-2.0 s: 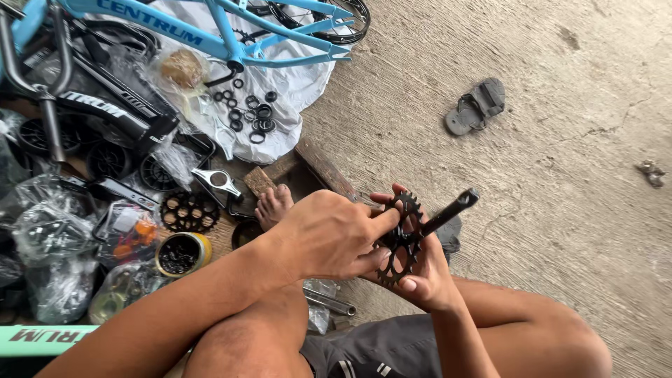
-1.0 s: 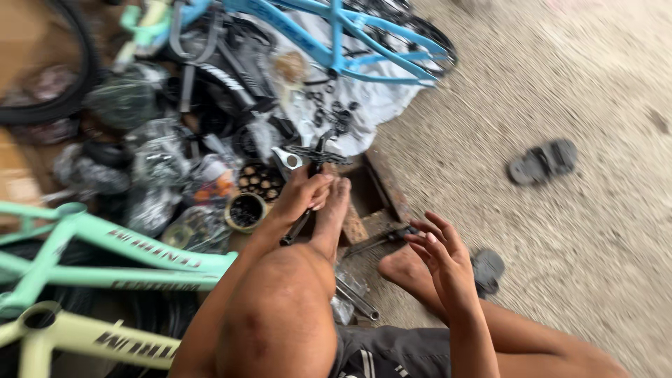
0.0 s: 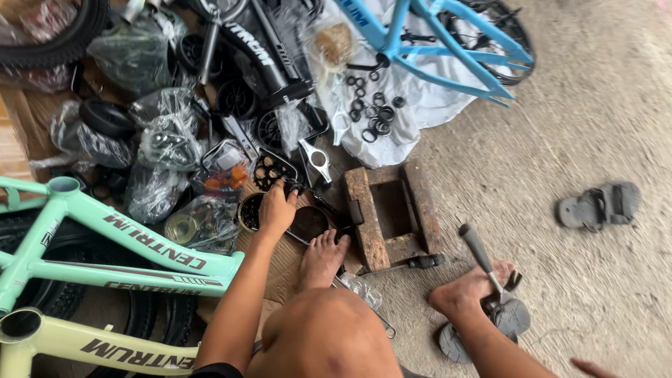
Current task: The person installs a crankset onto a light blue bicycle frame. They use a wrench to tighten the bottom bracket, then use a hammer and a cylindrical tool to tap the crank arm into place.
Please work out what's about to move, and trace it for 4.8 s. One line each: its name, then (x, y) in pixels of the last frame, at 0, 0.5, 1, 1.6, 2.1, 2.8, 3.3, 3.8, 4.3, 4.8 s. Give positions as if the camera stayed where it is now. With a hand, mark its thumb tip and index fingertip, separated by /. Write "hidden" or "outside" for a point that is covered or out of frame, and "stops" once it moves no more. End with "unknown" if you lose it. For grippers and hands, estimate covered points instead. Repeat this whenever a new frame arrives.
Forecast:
black crank with chainring: (284, 171) (271, 163) (300, 132) (362, 133) (366, 135) (369, 135) (368, 135) (368, 134) (379, 141) (379, 141)
left hand: (299, 185)/(287, 176) (282, 169)/(274, 166) (318, 145)/(318, 140) (373, 151)/(367, 135) (382, 165)/(377, 142) (382, 166)/(378, 142) (381, 168)/(377, 143) (381, 174)/(382, 148) (384, 187)/(393, 164) (382, 209)/(390, 200)
right hand: (459, 273)/(490, 271) (466, 258)/(462, 275) (440, 269)/(495, 280) (451, 290)/(487, 254) (451, 291)/(488, 251) (451, 274)/(496, 264) (455, 283)/(492, 256) (457, 277)/(486, 252) (456, 278)/(489, 251) (454, 280)/(470, 265)

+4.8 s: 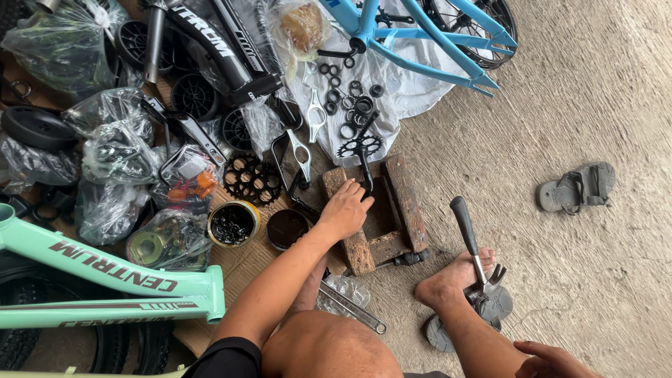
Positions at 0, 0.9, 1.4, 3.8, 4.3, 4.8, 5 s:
right hand: (440, 279)/(455, 262) (530, 359)/(510, 334) (506, 351)/(505, 315) unknown

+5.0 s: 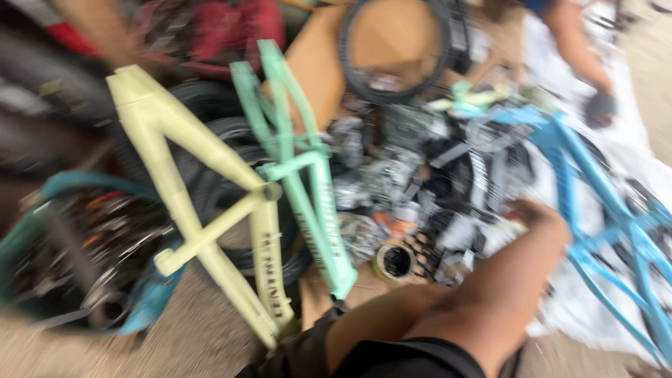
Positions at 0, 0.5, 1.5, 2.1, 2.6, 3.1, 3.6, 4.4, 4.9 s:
right hand: (575, 325)/(593, 329) outside outside outside outside outside outside outside/(597, 373) outside

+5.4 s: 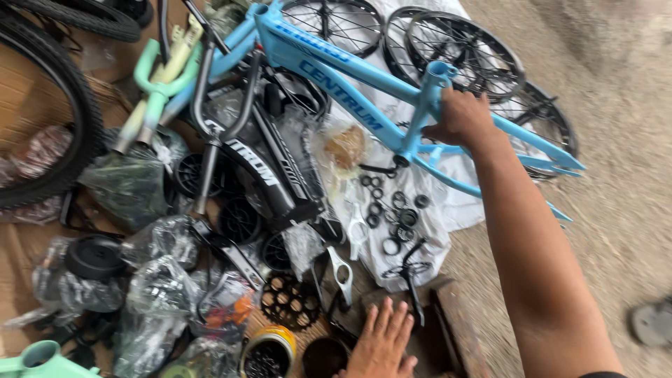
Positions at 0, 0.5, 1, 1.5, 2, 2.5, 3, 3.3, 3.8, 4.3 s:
light blue bicycle frame: (420, 118) (475, 134) outside outside outside (479, 377) (471, 374) (471, 374) outside (488, 377)
left hand: (420, 361)/(412, 312) (424, 357)/(417, 309) (418, 320)/(424, 293) (344, 350)/(352, 320) (328, 351)/(330, 330) (322, 353)/(311, 314) outside outside outside outside
right hand: (423, 134)/(442, 100) (490, 145)/(504, 140) outside outside outside outside outside outside outside outside

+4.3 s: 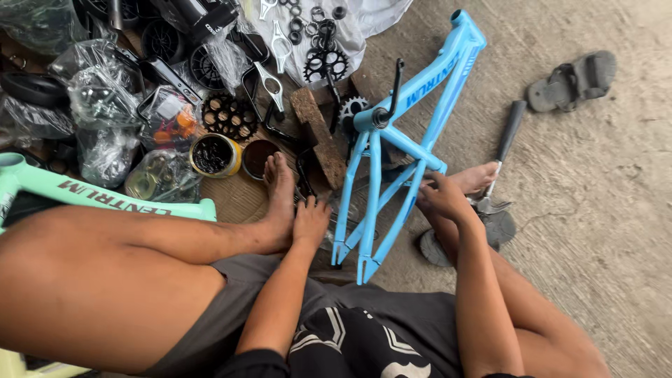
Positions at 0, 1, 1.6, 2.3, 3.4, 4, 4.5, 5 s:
adjustable wrench: (307, 206) (269, 212) (328, 185) (439, 227) (401, 182) (402, 185) (398, 177) (398, 180)
small clear plastic bag: hidden (309, 247) (276, 228) (410, 247) stops
left hand: (326, 213)/(330, 200) (301, 218)/(297, 206) (275, 185)/(317, 115) (374, 169)/(376, 163) (357, 132)/(361, 112) (375, 151)/(376, 118) (383, 158)/(375, 118) (380, 192)/(359, 154)
right hand: (418, 184)/(419, 176) (329, 220)/(323, 189) (329, 213)/(339, 169) (414, 229)/(424, 211) (389, 176)/(387, 181) (384, 178)/(387, 184) (384, 169)/(389, 180) (385, 170)/(381, 172)

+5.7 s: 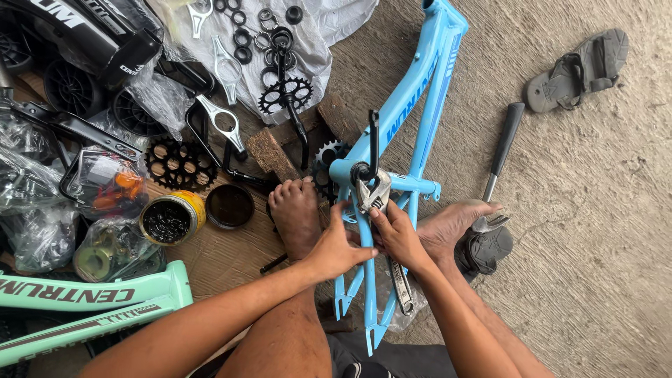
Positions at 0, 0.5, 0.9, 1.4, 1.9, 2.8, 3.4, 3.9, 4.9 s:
adjustable wrench: (390, 242) (390, 245) (384, 245) (388, 240) (399, 230) (398, 226) (393, 223) (395, 224) (406, 214)
left hand: (372, 249)/(346, 202) (384, 281)/(381, 291) (382, 278)/(368, 285) (381, 275)/(368, 280) (377, 278)/(364, 285) (378, 278)/(365, 283) (377, 277)/(364, 284) (380, 276)/(367, 282) (379, 270)/(366, 273)
right hand: (373, 209)/(367, 207) (376, 212)/(371, 214) (371, 208)/(368, 214) (373, 202)/(371, 210) (377, 204)/(377, 211) (379, 199)/(378, 209) (372, 195)/(368, 202) (378, 198)/(374, 205) (380, 190)/(383, 200)

